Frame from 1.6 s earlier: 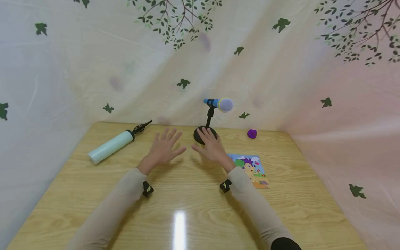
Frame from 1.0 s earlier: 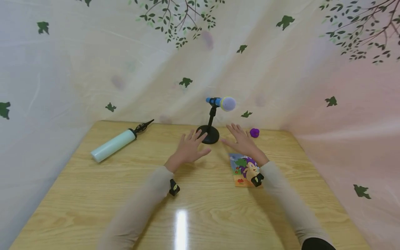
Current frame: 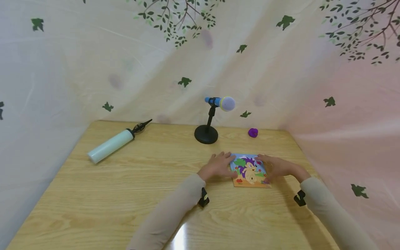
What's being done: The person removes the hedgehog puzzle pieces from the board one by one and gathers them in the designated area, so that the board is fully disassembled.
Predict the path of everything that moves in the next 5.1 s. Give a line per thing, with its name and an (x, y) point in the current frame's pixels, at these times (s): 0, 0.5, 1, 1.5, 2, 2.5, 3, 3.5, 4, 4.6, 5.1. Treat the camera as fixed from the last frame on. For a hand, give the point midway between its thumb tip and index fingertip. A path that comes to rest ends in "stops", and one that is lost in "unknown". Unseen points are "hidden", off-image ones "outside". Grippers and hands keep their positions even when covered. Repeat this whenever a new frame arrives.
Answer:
hedgehog puzzle board: (250, 170) (245, 169) (220, 163) (187, 160) (164, 160) (160, 160) stops
puzzle piece with pink butterfly: (256, 160) (254, 160) (230, 154) (197, 151) (175, 150) (172, 150) stops
puzzle piece with purple spikes and green foliage: (246, 160) (242, 160) (219, 154) (187, 151) (164, 151) (161, 150) stops
puzzle piece with blue sky and tree: (236, 160) (232, 159) (209, 155) (176, 152) (153, 152) (150, 152) stops
left hand: (237, 165) (232, 165) (207, 160) (175, 156) (151, 155) (147, 156) (147, 157) unknown
right hand: (259, 169) (255, 169) (230, 163) (200, 158) (177, 158) unknown

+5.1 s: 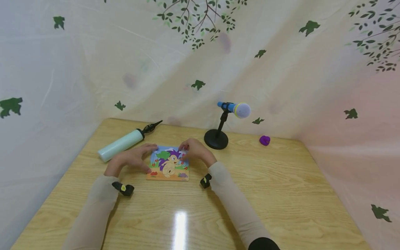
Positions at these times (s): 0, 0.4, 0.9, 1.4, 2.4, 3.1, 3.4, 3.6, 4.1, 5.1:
puzzle piece with pink butterfly: (182, 153) (182, 153) (182, 153) (182, 153) (182, 153) (182, 154) (182, 154) (182, 153) (182, 153) (208, 153)
right hand: (180, 155) (180, 155) (180, 155) (179, 155) (178, 155) (178, 156) (177, 156) (177, 156) (178, 157) (206, 154)

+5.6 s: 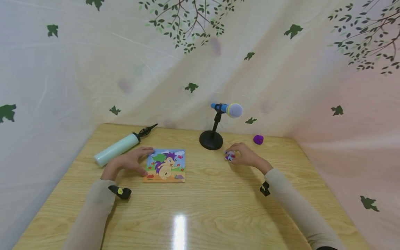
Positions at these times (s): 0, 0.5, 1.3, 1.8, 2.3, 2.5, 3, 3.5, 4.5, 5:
right hand: (229, 157) (235, 159) (235, 160) (230, 158) (202, 156) (190, 156) (174, 158) (170, 157) stops

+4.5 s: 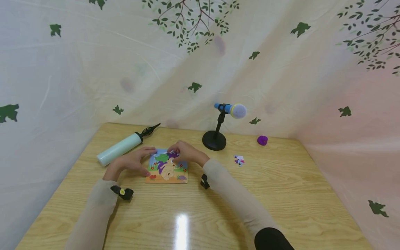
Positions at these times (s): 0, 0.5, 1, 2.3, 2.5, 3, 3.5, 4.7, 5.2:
puzzle piece with purple spikes and green foliage: (168, 156) (168, 155) (168, 155) (168, 154) (169, 154) (173, 155) (189, 153) (222, 158) (224, 158)
right hand: (170, 157) (170, 157) (170, 157) (170, 155) (171, 155) (175, 156) (190, 155) (223, 158) (224, 158)

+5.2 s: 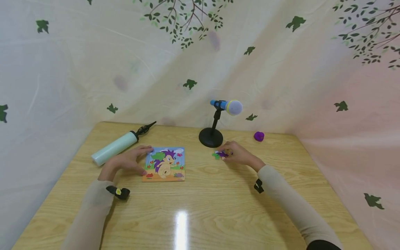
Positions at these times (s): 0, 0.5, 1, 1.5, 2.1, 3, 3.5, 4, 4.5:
right hand: (221, 155) (222, 156) (223, 156) (224, 156) (220, 155) (167, 157) (159, 155) stops

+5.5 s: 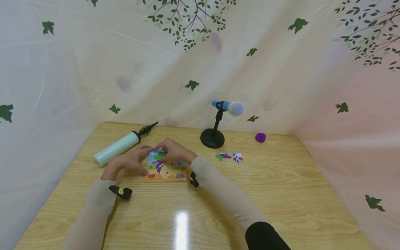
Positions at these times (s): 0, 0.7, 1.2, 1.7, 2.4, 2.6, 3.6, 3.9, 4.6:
puzzle piece with blue sky and tree: (157, 156) (157, 155) (157, 155) (161, 153) (184, 153) (190, 155) (210, 156) stops
right hand: (158, 155) (157, 155) (157, 156) (160, 155) (184, 153) (191, 155) (210, 157) stops

